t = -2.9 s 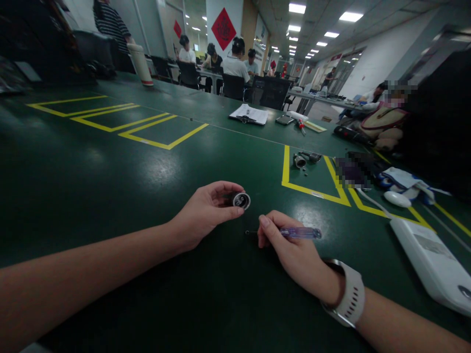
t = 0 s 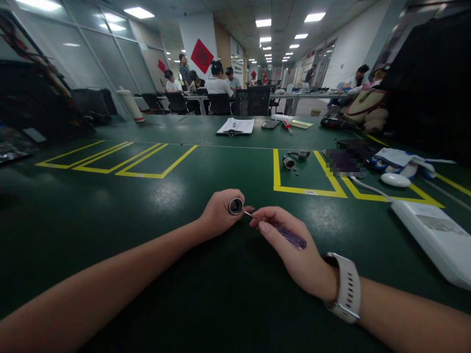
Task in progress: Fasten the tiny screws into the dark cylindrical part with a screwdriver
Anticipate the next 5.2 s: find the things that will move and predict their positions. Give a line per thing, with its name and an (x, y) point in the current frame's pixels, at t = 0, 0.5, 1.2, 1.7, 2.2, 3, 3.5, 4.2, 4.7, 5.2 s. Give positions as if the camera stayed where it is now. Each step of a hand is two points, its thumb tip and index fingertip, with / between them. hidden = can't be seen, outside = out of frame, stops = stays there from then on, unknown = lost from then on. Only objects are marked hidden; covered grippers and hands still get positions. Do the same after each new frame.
dark cylindrical part with silver rim: (235, 206) (237, 214) (238, 215) (240, 215) (237, 212) (241, 217) (241, 214) (240, 214) (239, 217) (240, 218)
purple-handled screwdriver: (280, 230) (279, 220) (279, 222) (275, 230) (275, 219) (276, 220) (280, 221) (277, 227) (275, 217) (277, 224)
left hand: (252, 209)/(240, 211) (250, 213)/(242, 218) (249, 212)/(242, 218) (246, 213)/(243, 218) (249, 213)/(242, 217) (247, 216)/(244, 221) (248, 213)/(244, 217) (249, 214)/(243, 217) (248, 215)/(244, 220) (245, 217)/(244, 220)
right hand: (260, 223)/(250, 221) (263, 218)/(257, 221) (262, 220)/(256, 223) (258, 225)/(252, 229) (263, 215)/(257, 219) (263, 216)/(258, 221) (272, 215)/(270, 224) (262, 222)/(254, 227) (264, 215)/(258, 223) (262, 218)/(255, 227)

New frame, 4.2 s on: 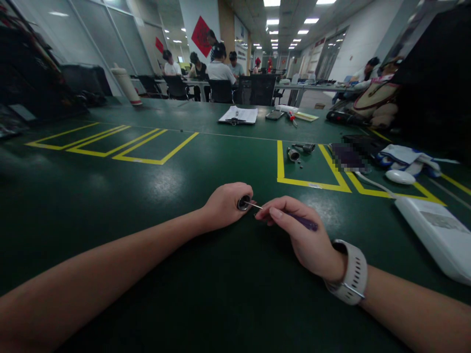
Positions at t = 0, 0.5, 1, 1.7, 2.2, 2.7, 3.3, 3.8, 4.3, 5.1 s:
purple-handled screwdriver: (286, 216) (283, 207) (285, 213) (285, 208) (285, 211) (288, 213) (289, 216) (283, 221) (286, 218) (285, 209)
right hand: (270, 210)/(261, 215) (272, 203)/(265, 212) (270, 207)/(262, 216) (272, 203)/(266, 212) (271, 206)/(265, 215) (281, 206)/(280, 218) (273, 209)/(271, 223) (265, 216)/(261, 228) (269, 209)/(265, 222) (276, 202)/(275, 215)

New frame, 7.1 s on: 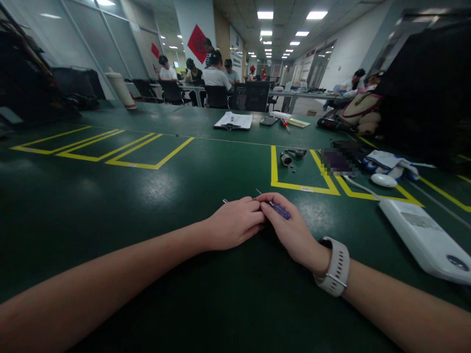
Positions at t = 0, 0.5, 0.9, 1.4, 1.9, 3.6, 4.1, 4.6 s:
dark cylindrical part with silver rim: (246, 207) (246, 208) (238, 224) (223, 282) (252, 210) (239, 218) (236, 199) (242, 216)
purple-handled screwdriver: (274, 205) (269, 210) (252, 225) (254, 291) (256, 311) hidden (323, 248) (320, 267)
left hand: (260, 227)/(261, 228) (249, 214)/(251, 211) (246, 235)/(243, 222) (227, 298)/(229, 277) (259, 220)/(249, 211) (245, 229)/(242, 210) (243, 204)/(242, 196) (245, 226)/(249, 207)
right hand: (262, 204)/(256, 203) (253, 213)/(249, 203) (245, 233)/(237, 220) (249, 301)/(228, 265) (258, 305)/(234, 318) unknown

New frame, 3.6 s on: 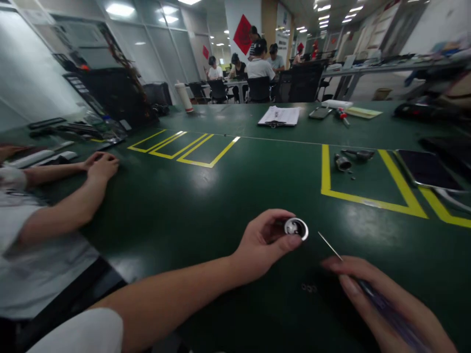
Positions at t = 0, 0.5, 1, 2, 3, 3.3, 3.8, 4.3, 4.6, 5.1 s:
dark cylindrical part with silver rim: (294, 229) (292, 211) (297, 228) (313, 272) (313, 271) (311, 271) (313, 272) (312, 269) (311, 266) (309, 266)
purple-handled screwdriver: hidden (406, 292) (395, 308) outside outside outside outside stops
left hand: (303, 244)/(297, 222) (300, 218)/(298, 208) (301, 239)/(305, 221) (320, 283)/(326, 259) (320, 283)/(327, 258) (320, 287)/(327, 261) (321, 288)/(329, 261) (319, 285)/(328, 256) (317, 281)/(326, 254) (318, 283)/(325, 258)

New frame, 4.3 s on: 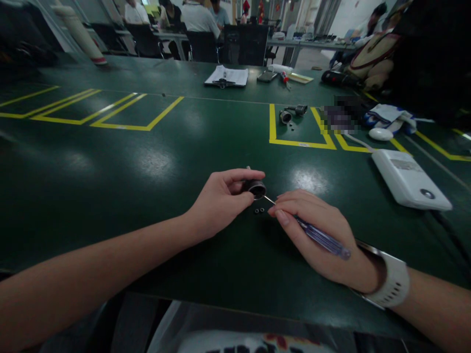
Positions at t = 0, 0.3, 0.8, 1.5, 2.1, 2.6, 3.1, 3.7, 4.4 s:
purple-handled screwdriver: (305, 227) (305, 228) (305, 230) (306, 218) (307, 223) (316, 207) (314, 220) (314, 218) (308, 227)
left hand: (260, 197)/(267, 176) (259, 196)/(266, 175) (260, 199)/(265, 179) (262, 208)/(268, 181) (266, 211)/(270, 186) (265, 199)/(265, 175) (269, 206)/(269, 178) (271, 209)/(273, 182) (264, 200)/(269, 179)
right hand: (279, 219)/(269, 220) (280, 219)/(270, 224) (278, 219)/(274, 231) (276, 209)/(277, 227) (278, 212)/(279, 232) (292, 199)/(292, 218) (284, 211)/(290, 235) (284, 208)/(289, 232) (282, 216)/(276, 225)

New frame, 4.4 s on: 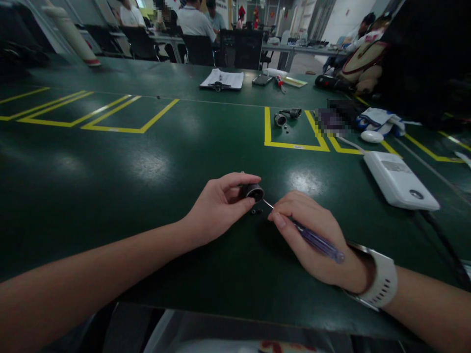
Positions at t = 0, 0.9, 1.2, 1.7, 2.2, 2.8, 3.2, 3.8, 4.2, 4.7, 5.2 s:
dark cylindrical part with silver rim: (253, 193) (250, 196) (251, 196) (252, 196) (253, 197) (252, 197) (247, 192) (241, 168) (239, 176) (249, 188) (249, 193)
purple-handled screwdriver: (302, 230) (294, 239) (296, 237) (295, 238) (291, 249) (287, 248) (317, 235) (300, 215) (296, 235) (302, 240) (294, 242)
left hand: (258, 203)/(263, 182) (255, 199)/(262, 183) (256, 199)/(262, 182) (255, 201)/(263, 183) (253, 200)/(265, 186) (254, 201)/(263, 185) (255, 193)/(257, 180) (251, 175)/(251, 164) (250, 183)/(248, 163) (258, 198)/(259, 178) (257, 198)/(263, 182)
right hand: (275, 219)/(270, 229) (271, 230)/(261, 236) (272, 228)/(262, 234) (272, 232)/(265, 240) (269, 238)/(261, 244) (267, 237)/(261, 243) (286, 220)/(279, 234) (277, 207)/(276, 228) (273, 222)/(274, 244) (282, 227)/(269, 237) (272, 228)/(263, 238)

